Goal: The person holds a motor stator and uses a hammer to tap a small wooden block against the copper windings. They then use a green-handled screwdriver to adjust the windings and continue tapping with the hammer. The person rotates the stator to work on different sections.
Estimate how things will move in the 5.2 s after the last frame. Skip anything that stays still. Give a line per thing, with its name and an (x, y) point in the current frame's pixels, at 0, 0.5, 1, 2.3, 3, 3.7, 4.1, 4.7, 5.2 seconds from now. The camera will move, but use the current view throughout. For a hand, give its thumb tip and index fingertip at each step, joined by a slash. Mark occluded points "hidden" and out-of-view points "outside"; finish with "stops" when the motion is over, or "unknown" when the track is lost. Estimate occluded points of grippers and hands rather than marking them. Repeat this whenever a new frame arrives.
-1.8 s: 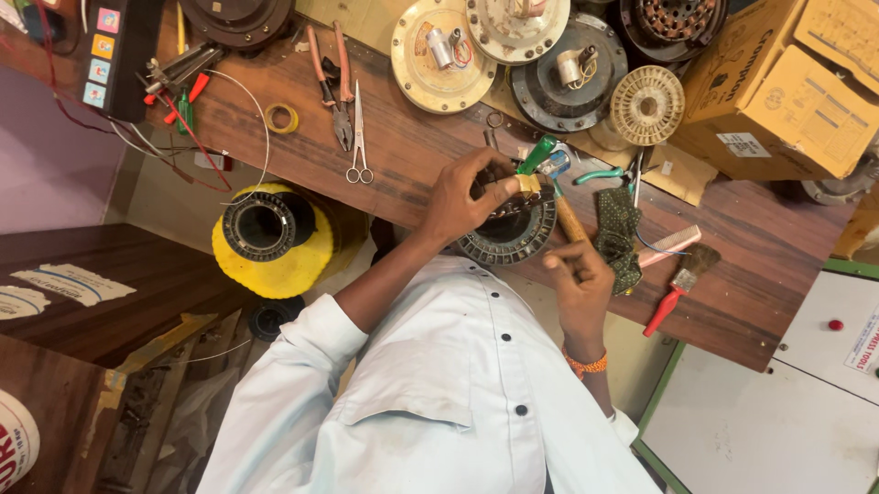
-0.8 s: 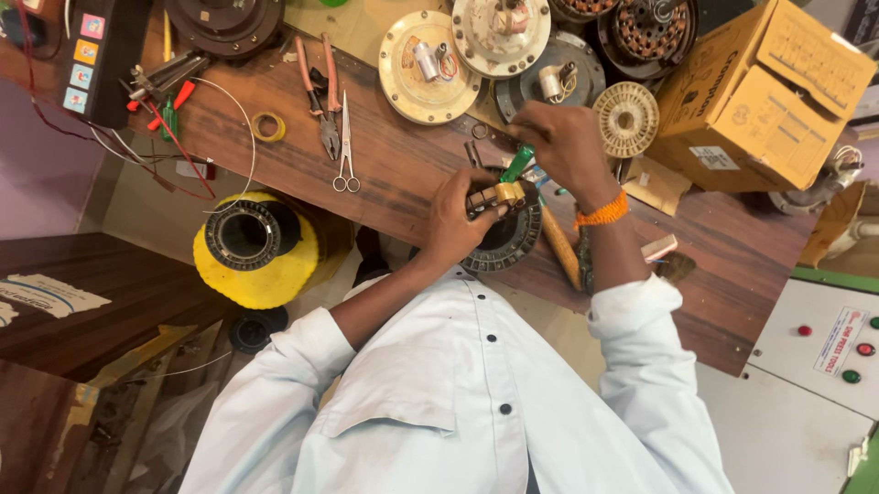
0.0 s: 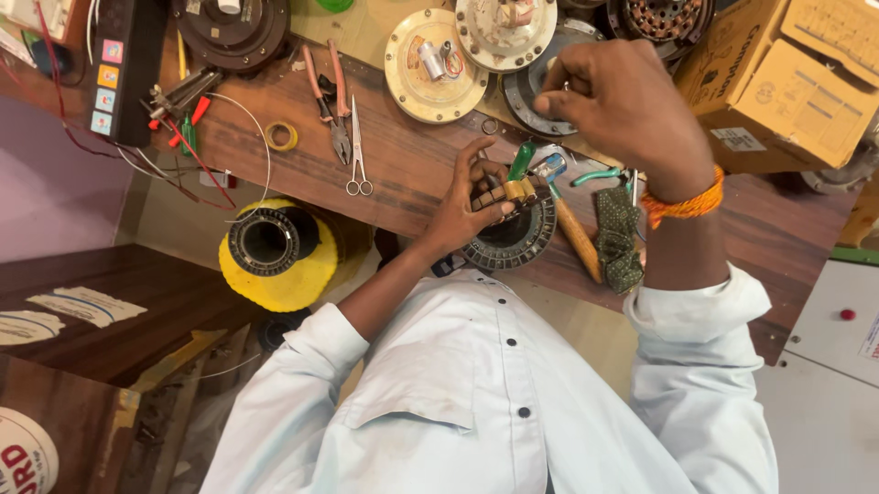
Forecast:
motor stator with copper windings: (505, 198) (513, 196) (507, 196) (521, 197) (516, 202) (504, 208) (488, 203) (495, 203) (503, 196)
green-handled screwdriver: (521, 162) (532, 161) (522, 159) (547, 158) (540, 162) (513, 178) (484, 169) (494, 169) (510, 162)
left hand: (511, 207)/(490, 138) (518, 207)/(514, 166) (509, 206)/(507, 171) (533, 215)/(519, 170) (502, 178)/(505, 168) (516, 218)/(500, 186) (496, 211)/(477, 194) (503, 211)/(488, 188) (511, 208)/(487, 141)
right hand: (542, 98)/(556, 92) (546, 255)/(550, 252) (554, 248)/(546, 243) (524, 222)/(520, 223) (548, 220)/(541, 225) (527, 264)/(524, 266) (538, 244)/(535, 237) (531, 218)/(534, 208) (516, 157)/(514, 147)

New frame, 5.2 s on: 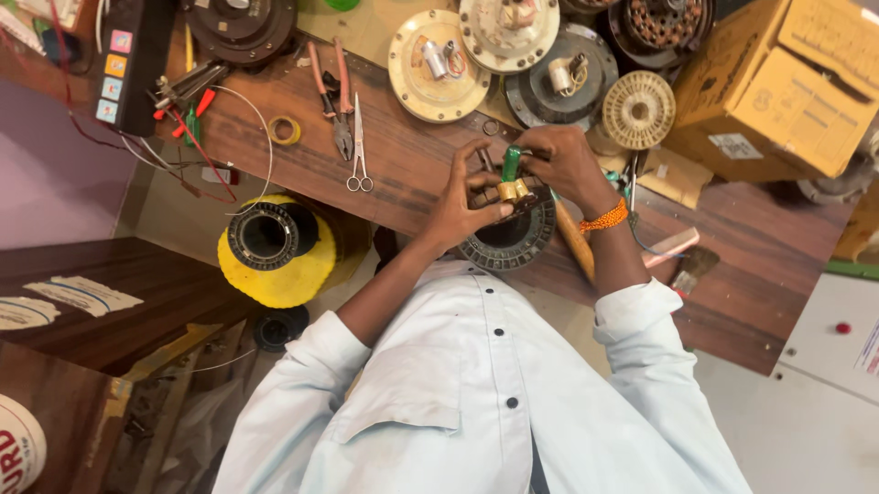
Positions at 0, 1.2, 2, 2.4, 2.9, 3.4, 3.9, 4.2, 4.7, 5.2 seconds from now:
motor stator with copper windings: (503, 196) (509, 205) (508, 192) (515, 195) (516, 203) (479, 202) (503, 207) (521, 213) stops
green-handled screwdriver: (511, 163) (519, 169) (518, 159) (526, 162) (532, 171) (525, 160) (543, 168) (554, 173) (541, 173) (541, 171)
left hand: (510, 208)/(489, 142) (507, 207)/(508, 189) (521, 198)/(505, 174) (516, 211)/(498, 138) (521, 218)/(512, 188) (507, 212)/(493, 154) (513, 216)/(503, 153) (491, 193)/(512, 166) (512, 218)/(518, 161) (514, 182)/(528, 168)
right hand: (516, 159)/(515, 149) (533, 258)/(535, 256) (506, 137)/(507, 129) (517, 112)/(525, 104) (556, 251)/(561, 252) (481, 190)/(475, 193) (515, 175)/(521, 179) (550, 208)/(555, 214) (549, 195)/(551, 203) (593, 223)/(592, 232)

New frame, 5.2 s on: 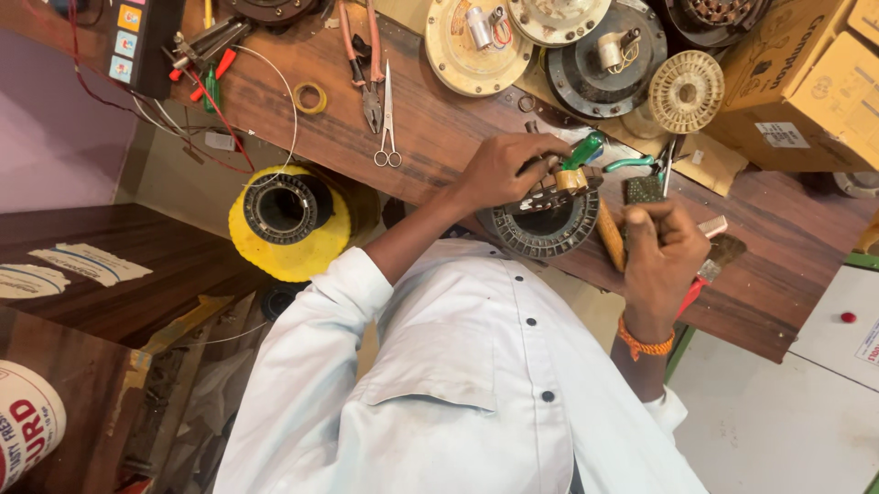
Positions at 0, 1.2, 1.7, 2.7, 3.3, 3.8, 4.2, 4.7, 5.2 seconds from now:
motor stator with copper windings: (555, 189) (542, 179) (551, 175) (548, 228) (546, 241) (551, 234) (565, 230) (581, 229) (588, 225)
green-handled screwdriver: (582, 151) (559, 141) (570, 134) (560, 267) (554, 298) (585, 267) (586, 249) (611, 254) (625, 244)
left hand: (552, 162)/(569, 148) (551, 188)/(536, 163) (558, 182)/(546, 151) (538, 240)/(543, 226) (527, 253)/(535, 244) (537, 240)/(538, 233) (549, 240)/(552, 224) (561, 232)/(560, 225) (573, 227)/(565, 216)
right hand: (634, 208)/(630, 217) (587, 267)/(587, 265) (734, 244)/(729, 238) (600, 238)/(600, 240) (537, 343)/(576, 321) (568, 274)/(592, 258) (578, 257)/(596, 241) (590, 264)/(632, 252) (632, 258)/(653, 230)

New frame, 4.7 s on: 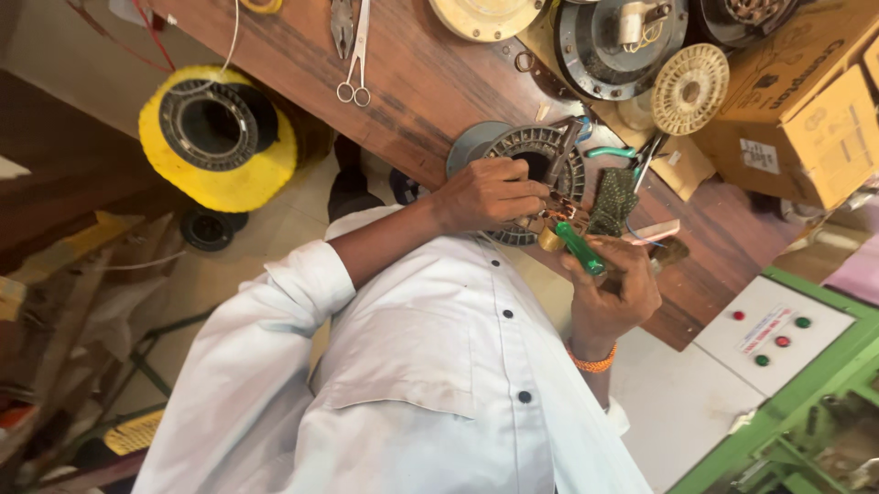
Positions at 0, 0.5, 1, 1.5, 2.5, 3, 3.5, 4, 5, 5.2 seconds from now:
motor stator with copper windings: (552, 213) (560, 211) (537, 174) (514, 156) (536, 163) (538, 166) (536, 172) (526, 158) (534, 168) (532, 169)
green-handled screwdriver: (578, 247) (593, 238) (571, 147) (532, 121) (569, 135) (570, 141) (578, 149) (565, 132) (572, 143) (570, 145)
left hand: (531, 213)/(532, 205) (544, 209)/(540, 197) (534, 187)/(533, 155) (514, 165)/(512, 133) (539, 176)/(544, 77) (532, 170)/(554, 135) (540, 200)/(558, 136) (532, 171)/(534, 139) (533, 184)/(543, 143) (532, 187)/(548, 145)
right hand: (555, 254)/(598, 248) (598, 256)/(622, 229) (562, 202)/(558, 195) (514, 190)/(527, 177) (539, 83)/(541, 89) (603, 123)/(610, 129) (520, 232)/(522, 237) (589, 110)/(602, 108) (563, 216)/(574, 218) (546, 239)/(550, 243)

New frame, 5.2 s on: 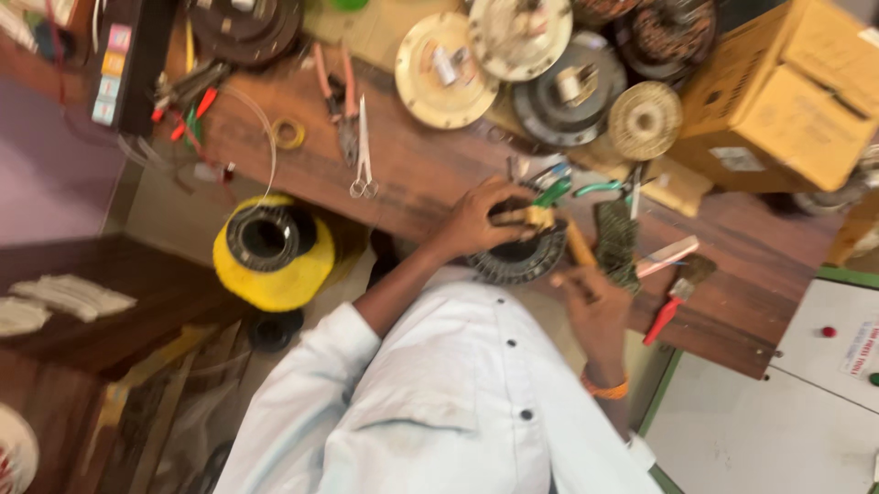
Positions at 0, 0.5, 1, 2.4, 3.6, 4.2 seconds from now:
green-handled screwdriver: (552, 192) (539, 186) (547, 186) (542, 197) (527, 194) (532, 185)
left hand: (529, 236)/(532, 197) (524, 225)/(519, 195) (528, 226)/(523, 199) (526, 244)/(529, 180) (524, 231)/(512, 210) (524, 224)/(507, 191)
right hand: (557, 280)/(563, 284) (588, 254)/(590, 249) (603, 167)/(612, 169) (540, 129)/(555, 129) (592, 258)/(593, 255) (513, 157)/(519, 151)

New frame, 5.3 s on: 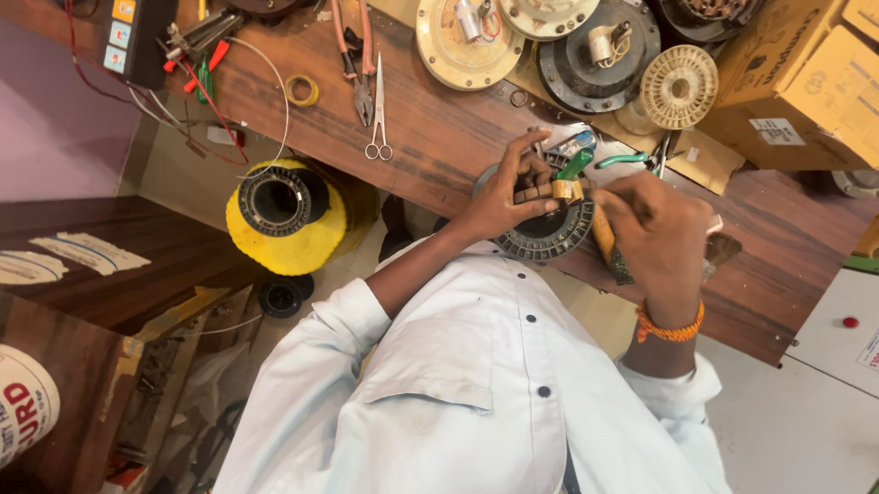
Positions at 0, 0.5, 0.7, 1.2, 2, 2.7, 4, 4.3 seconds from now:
motor stator with copper windings: (551, 193) (544, 197) (537, 196) (517, 196) (499, 192) (505, 193) (521, 188) (529, 189)
green-handled screwdriver: (574, 165) (565, 168) (556, 167) (514, 163) (497, 152) (500, 162) (525, 156) (524, 158)
blue-headed hammer with wooden handle: (599, 220) (599, 220) (599, 220) (599, 220) (599, 220) (652, 211) stops
dark green dotted cloth: (622, 268) (622, 268) (622, 268) (622, 268) (791, 210) (773, 169) stops
teal-handled wire cutters: (628, 159) (628, 159) (628, 159) (628, 159) (628, 159) (691, 184) (705, 182) (705, 182)
left hand: (554, 209)/(545, 134) (551, 219)/(550, 174) (549, 208)/(544, 176) (518, 207)/(514, 180) (498, 199)/(497, 177) (506, 204)/(497, 177) (531, 198)/(513, 131) (533, 194)/(527, 145)
right hand: (595, 191)/(611, 190) (542, 269)/(551, 269) (580, 257)/(585, 263) (653, 325)/(622, 315) (718, 209)/(765, 208) (619, 203)/(629, 190) (521, 223)/(525, 216) (547, 223)/(545, 220)

